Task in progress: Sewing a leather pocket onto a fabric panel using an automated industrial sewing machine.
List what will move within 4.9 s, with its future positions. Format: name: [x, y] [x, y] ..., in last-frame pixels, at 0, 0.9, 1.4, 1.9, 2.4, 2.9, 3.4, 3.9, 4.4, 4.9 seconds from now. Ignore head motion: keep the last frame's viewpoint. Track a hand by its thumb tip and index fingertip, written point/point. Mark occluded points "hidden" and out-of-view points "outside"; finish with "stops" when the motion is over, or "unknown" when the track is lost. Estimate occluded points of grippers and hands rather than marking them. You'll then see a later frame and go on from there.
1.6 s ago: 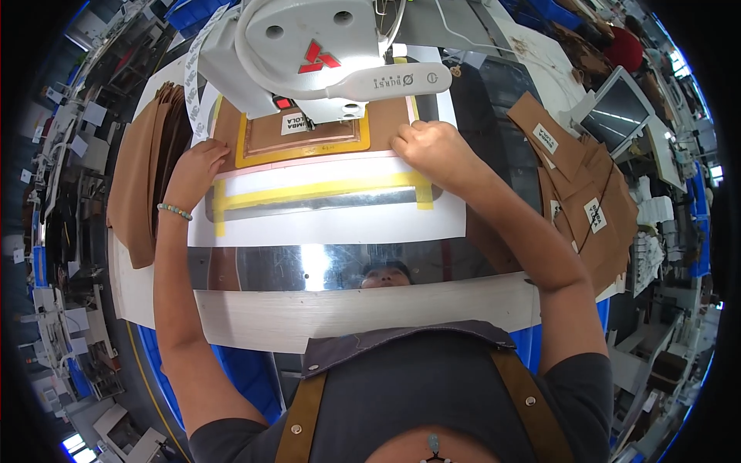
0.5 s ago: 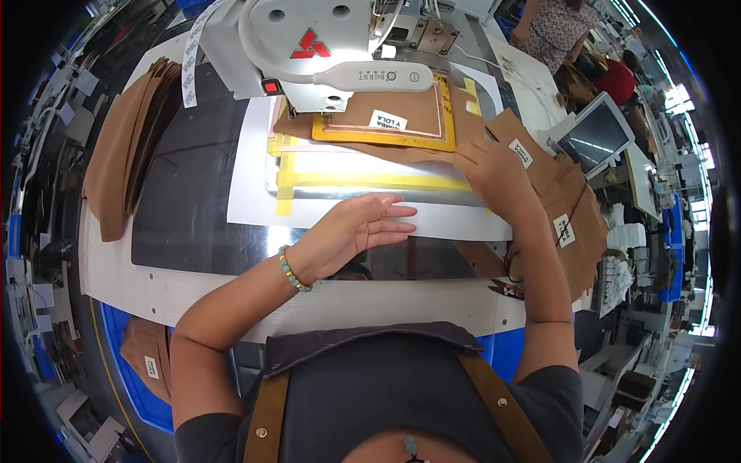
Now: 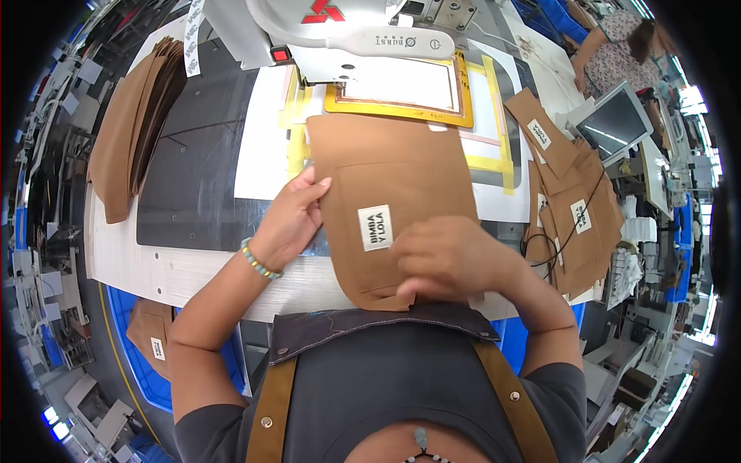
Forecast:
brown fabric panel with labeled pocket: [394, 208] [126, 293] hidden hidden hidden hidden hidden hidden hidden hidden
translucent white strip: hidden [336, 146] [336, 146] [336, 146] [365, 162] [375, 168] [391, 117] [399, 133] [394, 107] [391, 108]
left hand: [329, 178]/[345, 163] [116, 363]/[103, 357] [114, 339]/[105, 313] [57, 265]/[47, 190] [333, 176]/[342, 142] [364, 174]/[362, 178] [320, 152]/[319, 117] [335, 150]/[324, 110] [330, 146]/[321, 113] [329, 141]/[322, 108]
right hand: [407, 288]/[414, 269] [467, 179]/[463, 175] [465, 184]/[462, 177] [380, 159]/[371, 139] [393, 160]/[390, 157] [394, 161]/[394, 157] [388, 89]/[383, 82] [356, 104]/[356, 92] [450, 104]/[444, 105] [451, 112]/[446, 114]

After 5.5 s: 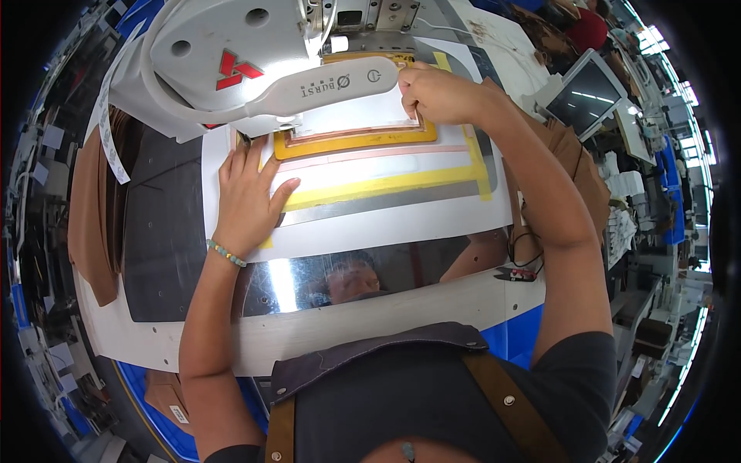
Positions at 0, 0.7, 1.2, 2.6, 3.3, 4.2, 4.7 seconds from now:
translucent white strip: [353, 123] [339, 127] [339, 126] [336, 126] [340, 128] [349, 123] [351, 122]
right hand: [422, 106]/[420, 118] [356, 121]/[309, 134] [321, 112]/[316, 108] [323, 114]/[321, 117] [309, 124]/[303, 123] [412, 120]/[407, 121] [415, 95]/[413, 99]

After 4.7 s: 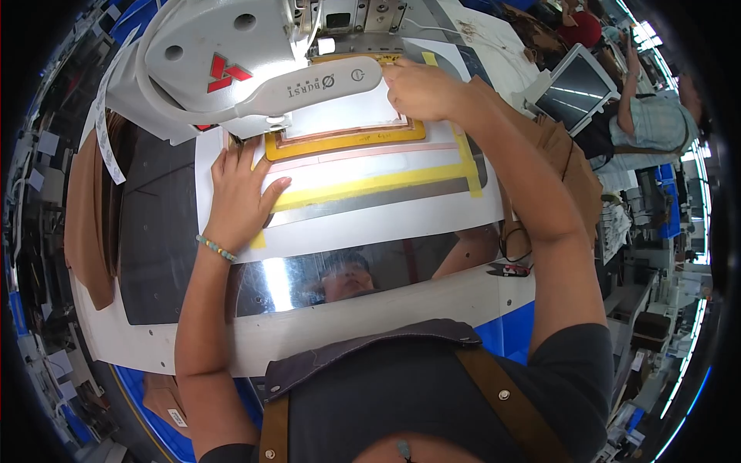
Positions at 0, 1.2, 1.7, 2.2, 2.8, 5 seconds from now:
translucent white strip: [342, 123] [327, 125] [344, 117] hidden hidden hidden
plain brown fabric panel: [87, 220] [87, 220] [87, 220] [98, 198] [103, 204] hidden
left hand: [281, 180]/[268, 151] [289, 180]/[274, 144] [106, 193]/[86, 174] [87, 211]/[72, 202] [87, 209]/[76, 198] unknown
right hand: [404, 95]/[403, 99] [347, 123]/[305, 129] [454, 353]/[442, 345] [422, 359]/[412, 344] [417, 343]/[417, 331] [426, 331]/[424, 321]

